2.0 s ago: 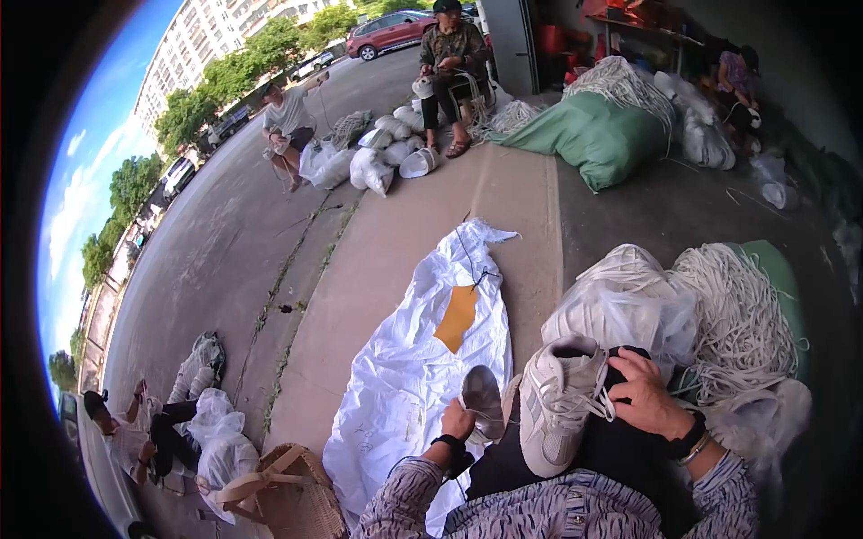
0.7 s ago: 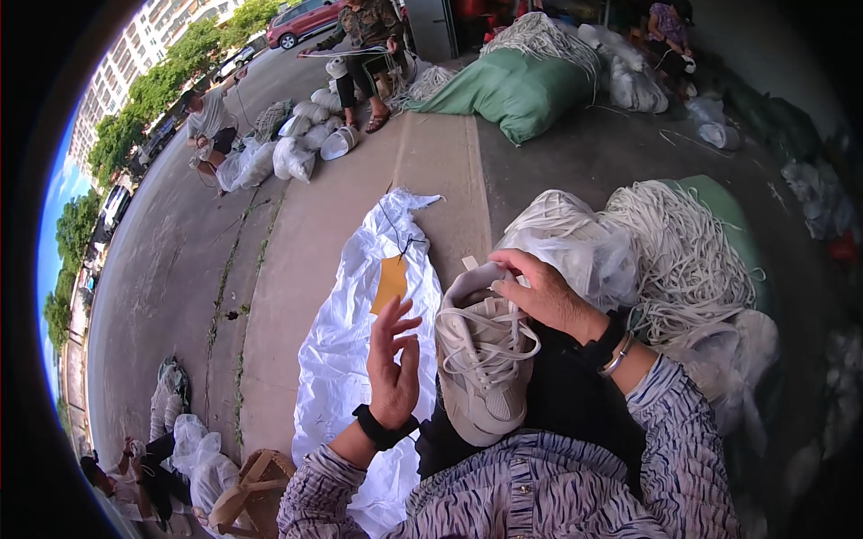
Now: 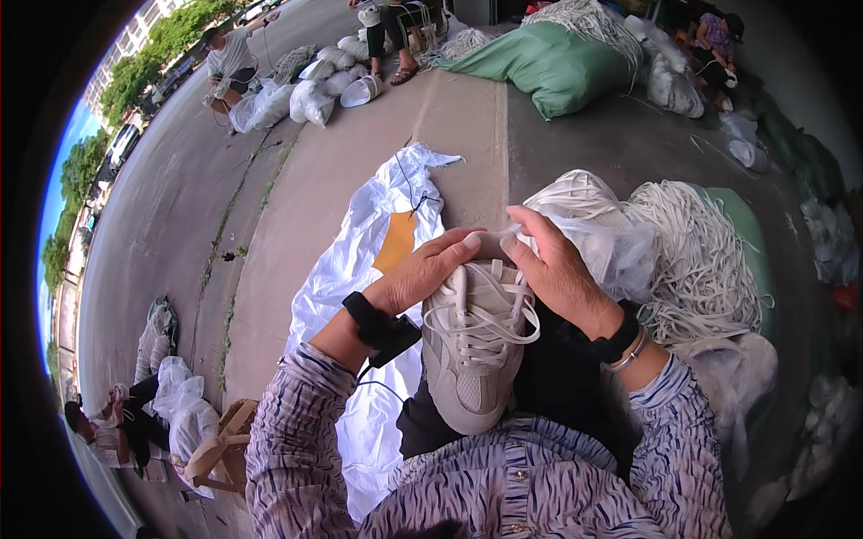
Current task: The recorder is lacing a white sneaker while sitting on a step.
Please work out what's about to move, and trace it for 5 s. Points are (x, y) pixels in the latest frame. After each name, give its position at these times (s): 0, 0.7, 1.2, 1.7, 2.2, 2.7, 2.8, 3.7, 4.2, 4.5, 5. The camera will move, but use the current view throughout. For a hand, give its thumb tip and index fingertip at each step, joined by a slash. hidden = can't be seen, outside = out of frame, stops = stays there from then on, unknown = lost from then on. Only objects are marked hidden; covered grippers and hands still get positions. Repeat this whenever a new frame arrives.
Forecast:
white sneaker upper with laces: (475, 337) (448, 344) (312, 384) (308, 408) (337, 441) (342, 443) (341, 437) hidden hidden hidden hidden
translucent plastic bag of shoe uppers: (593, 243) (593, 243) (593, 243) (593, 243) (593, 243) (593, 243) (593, 243) (569, 254) stops
left hand: (473, 237)/(483, 234) (392, 270)/(444, 286) (288, 382)/(309, 355) (316, 443)/(319, 442) (344, 476)/(342, 468) (341, 468)/(337, 463) (355, 457)/(350, 446) (454, 412)/(456, 359) (454, 414)/(455, 365) stops
right hand: (514, 248)/(515, 216) (466, 341)/(448, 236) (371, 390)/(303, 340) (624, 284)/(617, 265) (611, 306)/(607, 281) (635, 352)/(638, 338) (636, 349)/(639, 336) (598, 286)/(599, 283) (613, 232)/(618, 231) (617, 224)/(621, 217) (610, 213)/(618, 205)

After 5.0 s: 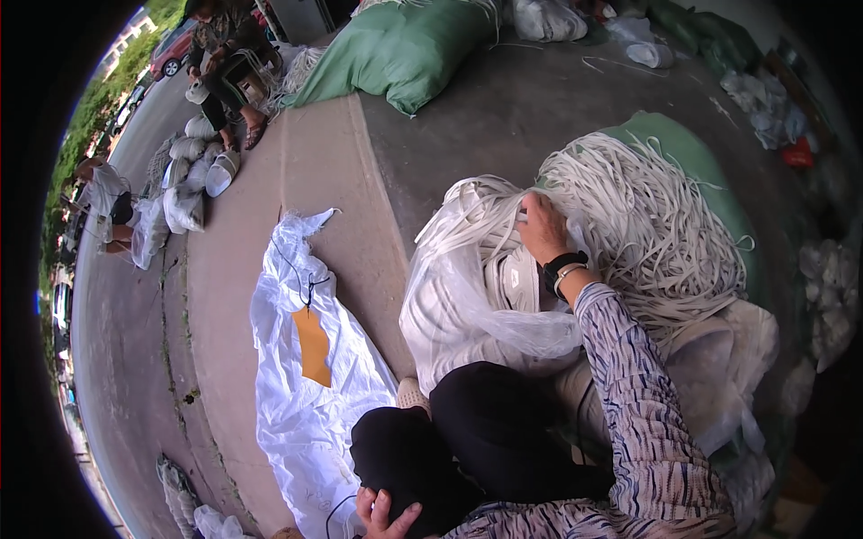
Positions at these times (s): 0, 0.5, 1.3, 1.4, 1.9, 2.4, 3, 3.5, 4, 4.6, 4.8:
white and grey mesh sneaker upper: hidden (546, 197) (619, 367) (513, 446) (419, 483) (432, 487) (445, 482) (456, 482) (459, 480) stops
translucent plastic bag of shoe uppers: (483, 286) (484, 290) (479, 463) stops
left hand: (435, 535)/(414, 503) (439, 538)/(419, 503) (445, 538)/(430, 493) (390, 536)/(404, 474) (337, 437)/(382, 423) (367, 418)/(397, 389) (433, 467)/(391, 405) (459, 476)/(390, 432) (480, 509)/(424, 474) (468, 507)/(418, 457) (477, 509)/(426, 461)
right hand: (520, 218)/(527, 203) (527, 201)/(533, 195) (683, 395)/(642, 359) (597, 454)/(548, 417) (486, 477)/(465, 441) (456, 436)/(431, 393) (453, 450)/(447, 389) (434, 444)/(410, 389) (433, 438)/(411, 383) stops

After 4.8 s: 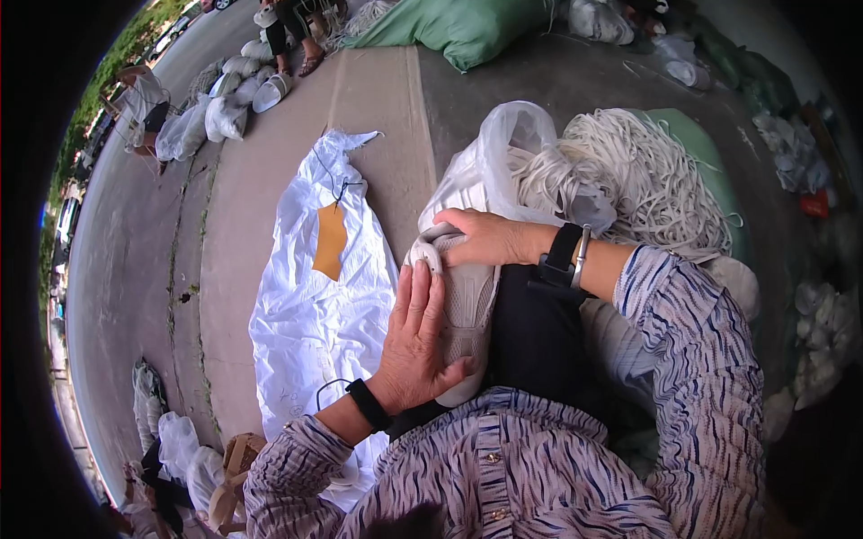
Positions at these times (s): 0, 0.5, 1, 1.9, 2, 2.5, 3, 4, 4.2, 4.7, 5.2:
white and grey mesh sneaker upper: (458, 313) (442, 311) (453, 315) (450, 290) (446, 292) (452, 298) (460, 305) (452, 306) stops
flat white shoelace: hidden hidden hidden hidden hidden hidden (626, 259) (517, 351) (509, 343) (478, 359) (539, 357)
second flat white shoelace: hidden hidden hidden hidden hidden hidden (562, 300) (468, 362) (450, 365) (550, 355) (512, 377)
left hand: (469, 359)/(438, 275) (439, 330)/(414, 271) (441, 331)/(432, 280) (473, 383)/(436, 307) (474, 382)/(436, 308) unknown
right hand: (442, 263)/(435, 228) (428, 264)/(427, 224) (434, 259)/(435, 223) (648, 250)/(649, 248) (663, 271)/(662, 264) (657, 287)/(654, 281) (636, 265)/(627, 266) (596, 367)/(592, 361) (589, 366)/(583, 361) (498, 418)/(508, 411) (610, 339)/(604, 327)

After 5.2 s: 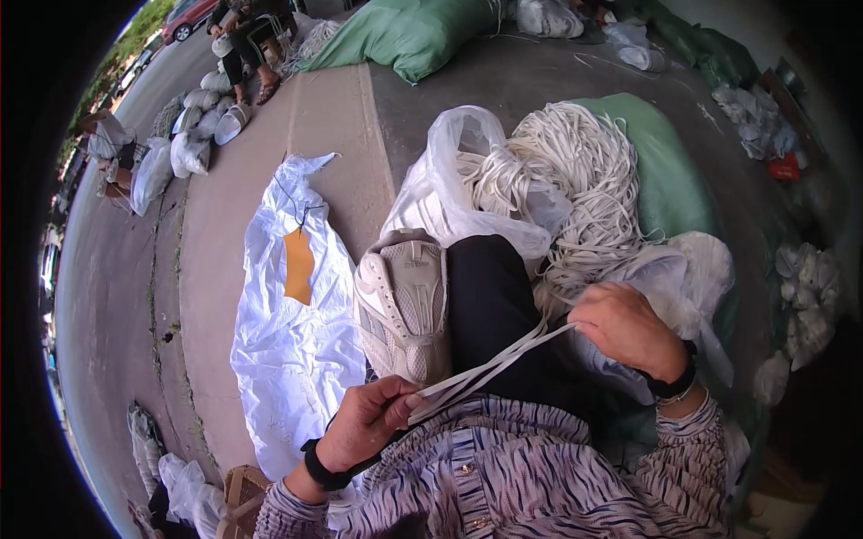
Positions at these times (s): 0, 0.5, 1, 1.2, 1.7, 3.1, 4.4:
flat white shoelace: (499, 357) (458, 388) (499, 350) (492, 350) (502, 361) (491, 351) (437, 321)
second flat white shoelace: (479, 380) (449, 385) stops
left hand: (422, 406)/(423, 405) (403, 351)/(394, 333) (418, 304)/(426, 265) (409, 302)/(420, 279) (418, 304)/(429, 287) (394, 333)/(390, 281) (410, 323)/(390, 322)
right hand: (571, 330)/(563, 319) (467, 357)/(461, 361) (457, 272)/(457, 273) (442, 276)/(443, 275) (456, 278)/(454, 277) (436, 263)/(434, 262) (456, 313)/(457, 315)

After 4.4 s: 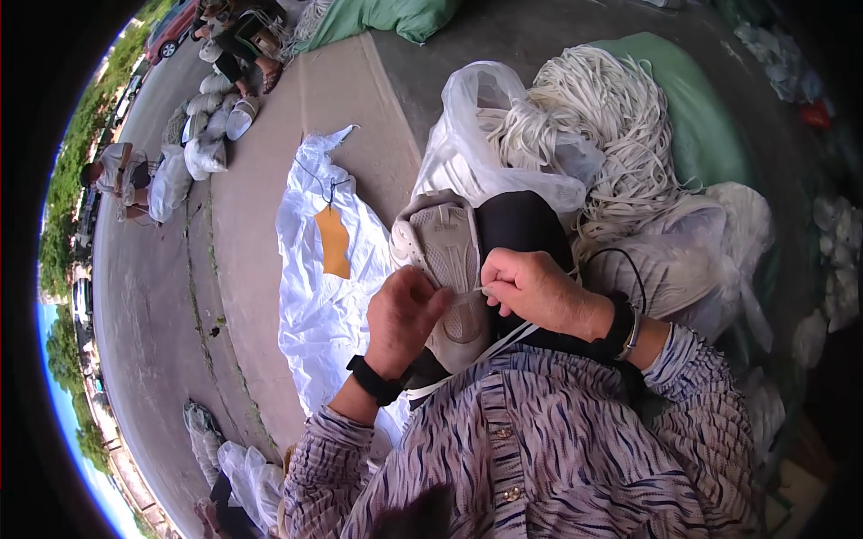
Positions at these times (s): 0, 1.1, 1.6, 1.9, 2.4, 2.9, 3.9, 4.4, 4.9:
flat white shoelace: (472, 292) (464, 293) (469, 291) (463, 295) (458, 300) (461, 293) (453, 294) (460, 295) (451, 301)
left hand: (446, 296)/(426, 297) (449, 298)/(424, 300) (448, 298)/(422, 301) (447, 306)/(427, 301) (442, 314)/(429, 304) (445, 304)/(446, 298) (217, 298)/(221, 284) (148, 410)/(152, 413) (171, 440)/(173, 440)
right hand: (490, 283)/(492, 285) (482, 283)/(486, 283) (485, 288)/(485, 275) (479, 285)/(483, 287) (472, 288)/(480, 285) (475, 292)/(477, 288) (608, 231)/(593, 221) (801, 221)/(798, 195) (852, 254)/(851, 247)

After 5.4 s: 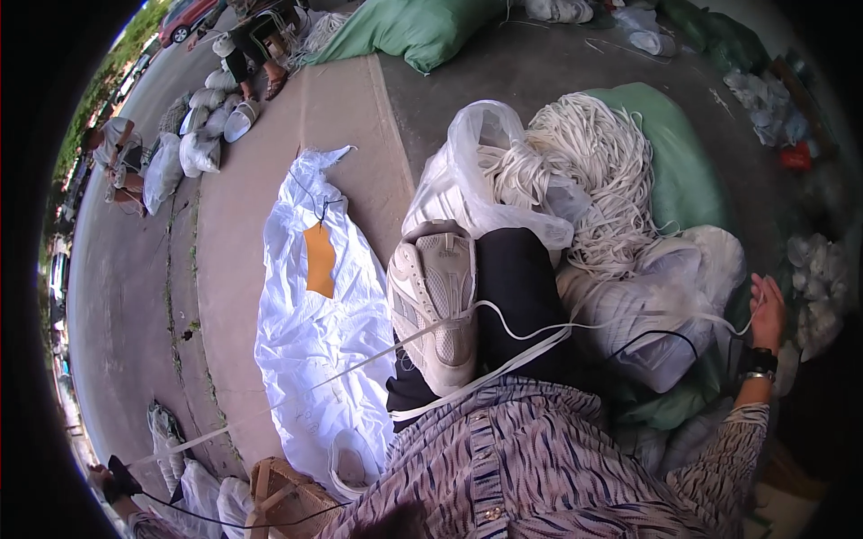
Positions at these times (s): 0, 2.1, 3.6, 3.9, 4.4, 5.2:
white and grey mesh sneaker upper: (436, 307) (426, 292) (424, 289) (427, 291) (424, 289) (435, 302)
flat white shoelace: (445, 319) (463, 332) (452, 315) (447, 318) (441, 315) (509, 297)
left hand: (109, 416)/(109, 415) (461, 316)/(448, 316) (447, 304)/(441, 303) (452, 313)/(441, 314) (439, 295)/(437, 284) (426, 333)/(422, 329)
right hand: (765, 284)/(764, 275) (462, 330)/(461, 342) (463, 323)/(464, 309) (459, 323)/(465, 315) (458, 314)/(467, 301) (740, 193)/(737, 200)

